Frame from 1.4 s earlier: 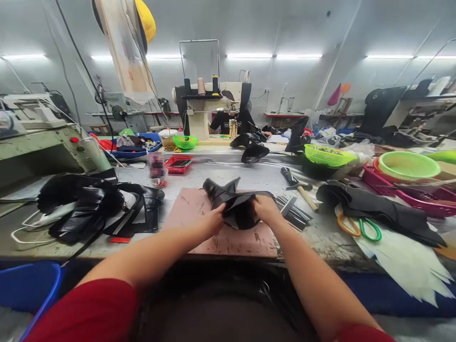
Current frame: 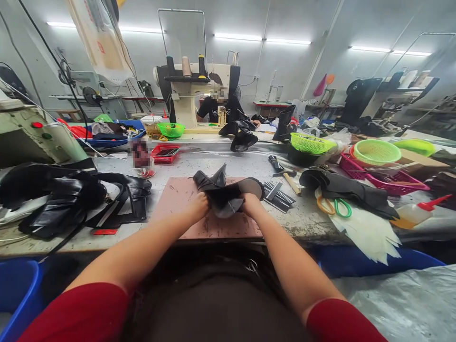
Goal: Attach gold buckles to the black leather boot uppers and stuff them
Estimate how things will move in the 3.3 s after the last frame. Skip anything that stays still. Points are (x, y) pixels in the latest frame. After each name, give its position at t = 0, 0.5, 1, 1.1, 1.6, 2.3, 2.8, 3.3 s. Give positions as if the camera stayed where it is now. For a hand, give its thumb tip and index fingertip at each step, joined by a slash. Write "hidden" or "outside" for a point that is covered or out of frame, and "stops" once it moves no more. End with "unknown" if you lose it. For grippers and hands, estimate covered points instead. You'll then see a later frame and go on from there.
black leather boot upper: (224, 194) (223, 192) (225, 192) (224, 190) (210, 195) (207, 196) (207, 194) hidden
left hand: (212, 210)/(212, 207) (217, 216)/(221, 208) (223, 220)/(223, 214) (233, 221)/(231, 210) (214, 237)/(220, 216) (218, 246)/(221, 227) (231, 250)/(234, 223) unknown
right hand: (231, 202)/(233, 199) (235, 200)/(238, 198) (236, 204)/(237, 200) (239, 202)/(240, 198) (238, 210)/(240, 210) (239, 210)/(242, 212) (242, 211)/(244, 211) unknown

